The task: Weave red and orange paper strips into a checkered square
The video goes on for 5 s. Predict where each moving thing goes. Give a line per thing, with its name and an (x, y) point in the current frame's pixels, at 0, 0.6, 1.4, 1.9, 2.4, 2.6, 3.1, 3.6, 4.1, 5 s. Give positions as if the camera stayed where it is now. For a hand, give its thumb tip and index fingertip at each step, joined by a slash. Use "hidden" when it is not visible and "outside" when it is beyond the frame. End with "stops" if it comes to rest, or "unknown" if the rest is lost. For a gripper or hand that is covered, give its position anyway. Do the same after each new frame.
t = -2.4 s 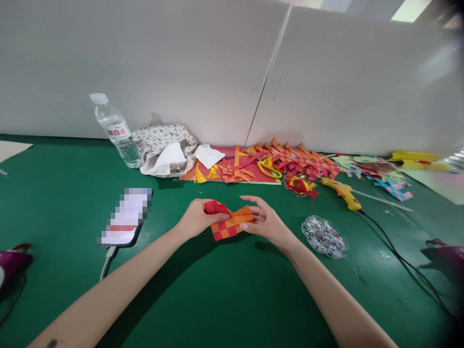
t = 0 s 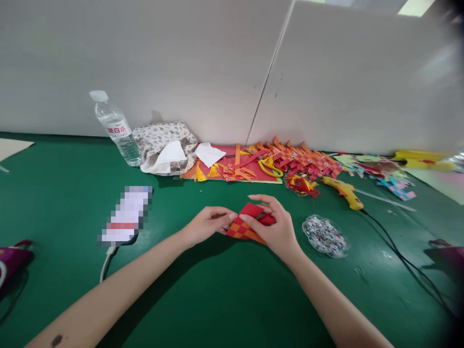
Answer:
red and orange woven paper square: (246, 225) (246, 225) (246, 227) (245, 228) (246, 228) (245, 222) (243, 221) (239, 225) (231, 220) (230, 224)
left hand: (238, 216)/(240, 222) (234, 220)/(237, 219) (234, 218)/(237, 219) (234, 220)/(237, 220) (239, 228)/(240, 225) (237, 222)/(237, 220) (238, 224)/(238, 217) (240, 227)/(241, 214) (234, 218)/(233, 214) (236, 218)/(232, 218)
right hand: (243, 215)/(249, 199) (242, 214)/(245, 204) (242, 216)/(245, 212) (243, 213)/(245, 214) (241, 213)/(245, 211) (243, 214)/(249, 198) (248, 211)/(253, 194) (243, 214)/(247, 199) (240, 217)/(243, 205) (239, 220)/(242, 206)

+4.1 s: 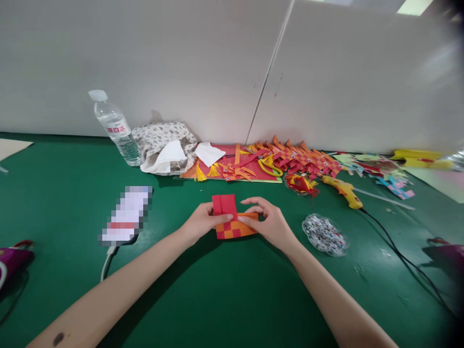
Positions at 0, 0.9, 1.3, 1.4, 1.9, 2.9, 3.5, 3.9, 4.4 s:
red and orange woven paper square: (231, 219) (231, 223) (233, 224) (232, 224) (232, 225) (241, 228) stops

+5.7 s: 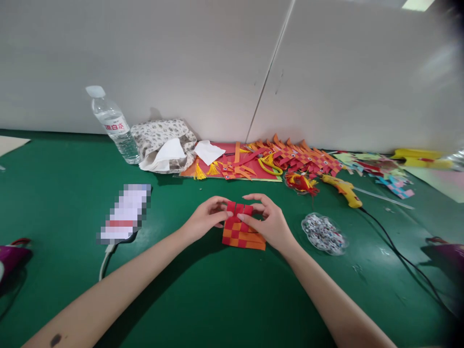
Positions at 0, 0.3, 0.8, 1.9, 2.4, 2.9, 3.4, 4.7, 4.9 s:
red and orange woven paper square: (241, 228) (242, 226) (240, 230) (232, 223) stops
left hand: (231, 210)/(230, 204) (228, 217)/(232, 207) (237, 226)/(238, 222) (237, 221)/(235, 218) (237, 225)/(231, 225) (235, 219)/(230, 220) (233, 215)/(228, 214) (236, 219)/(231, 221) (235, 219)/(231, 220)
right hand: (240, 215)/(244, 200) (241, 214)/(246, 200) (239, 217)/(243, 197) (240, 220)/(240, 200) (239, 222)/(239, 201) (241, 228)/(239, 200) (242, 229)/(241, 199) (239, 222)/(239, 197) (239, 221)/(239, 198)

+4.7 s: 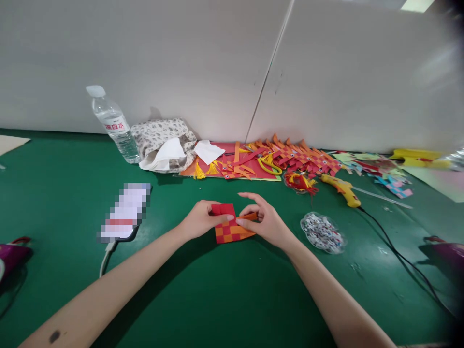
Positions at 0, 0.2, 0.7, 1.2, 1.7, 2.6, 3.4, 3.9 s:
red and orange woven paper square: (231, 224) (230, 224) (229, 225) (235, 215) (230, 221) (229, 218) (229, 220) (237, 213)
left hand: (235, 218)/(230, 219) (234, 217)/(230, 219) (235, 217)/(231, 217) (234, 212)/(236, 207) (233, 212)/(231, 214) (231, 208)/(230, 207) (233, 212)/(230, 212) (236, 221)/(235, 205)

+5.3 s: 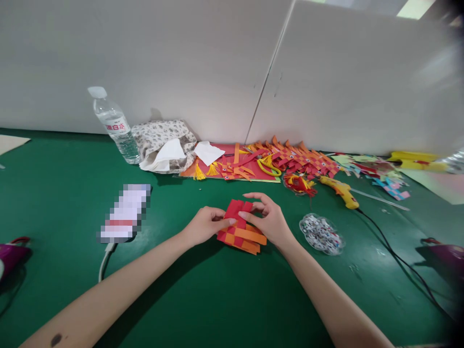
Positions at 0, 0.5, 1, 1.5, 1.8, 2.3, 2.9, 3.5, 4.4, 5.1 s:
red and orange woven paper square: (240, 229) (238, 225) (236, 224) (231, 219) (229, 223) (228, 221) (230, 218) (230, 214) (228, 206) (228, 206)
left hand: (236, 220)/(234, 227) (237, 222)/(239, 219) (236, 220)/(239, 217) (234, 216)/(235, 210) (235, 216)/(234, 215) (232, 213)/(232, 211) (231, 210)/(231, 208) (228, 205)/(226, 203) (227, 205)/(218, 204) (226, 205)/(217, 204)
right hand: (240, 213)/(244, 198) (239, 215)/(243, 199) (240, 214)/(245, 198) (239, 219)/(240, 202) (238, 221)/(239, 203) (241, 219)/(242, 199) (243, 216)/(243, 195) (244, 211)/(247, 193) (232, 224)/(248, 188) (232, 227)/(243, 190)

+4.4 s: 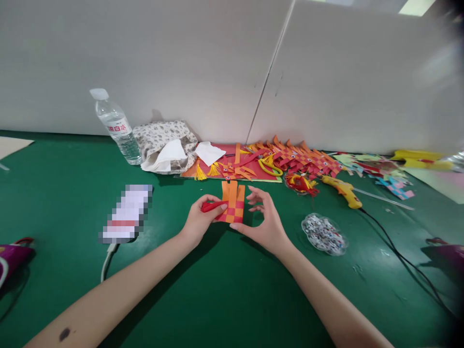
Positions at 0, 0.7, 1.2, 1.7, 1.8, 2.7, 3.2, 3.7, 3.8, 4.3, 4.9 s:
red and orange woven paper square: (229, 206) (230, 206) (229, 206) (229, 206) (229, 206) (230, 206) (230, 205) (230, 205) (230, 205) (236, 213) (232, 225)
left hand: (228, 206)/(219, 204) (227, 205)/(219, 204) (227, 205)/(218, 204) (227, 206)/(218, 204) (227, 206)/(218, 204) (227, 205)/(218, 204) (227, 205)/(218, 204) (227, 205)/(218, 203) (227, 205)/(218, 203) (233, 211)/(226, 207) (233, 212)/(227, 214)
right hand: (234, 224)/(249, 188) (234, 227)/(244, 190) (234, 226)/(246, 189) (234, 227)/(246, 190) (234, 227)/(246, 190) (235, 225)/(246, 190) (235, 225)/(245, 191) (234, 225)/(245, 191) (234, 226)/(245, 191) (243, 210)/(251, 189) (239, 222)/(240, 203)

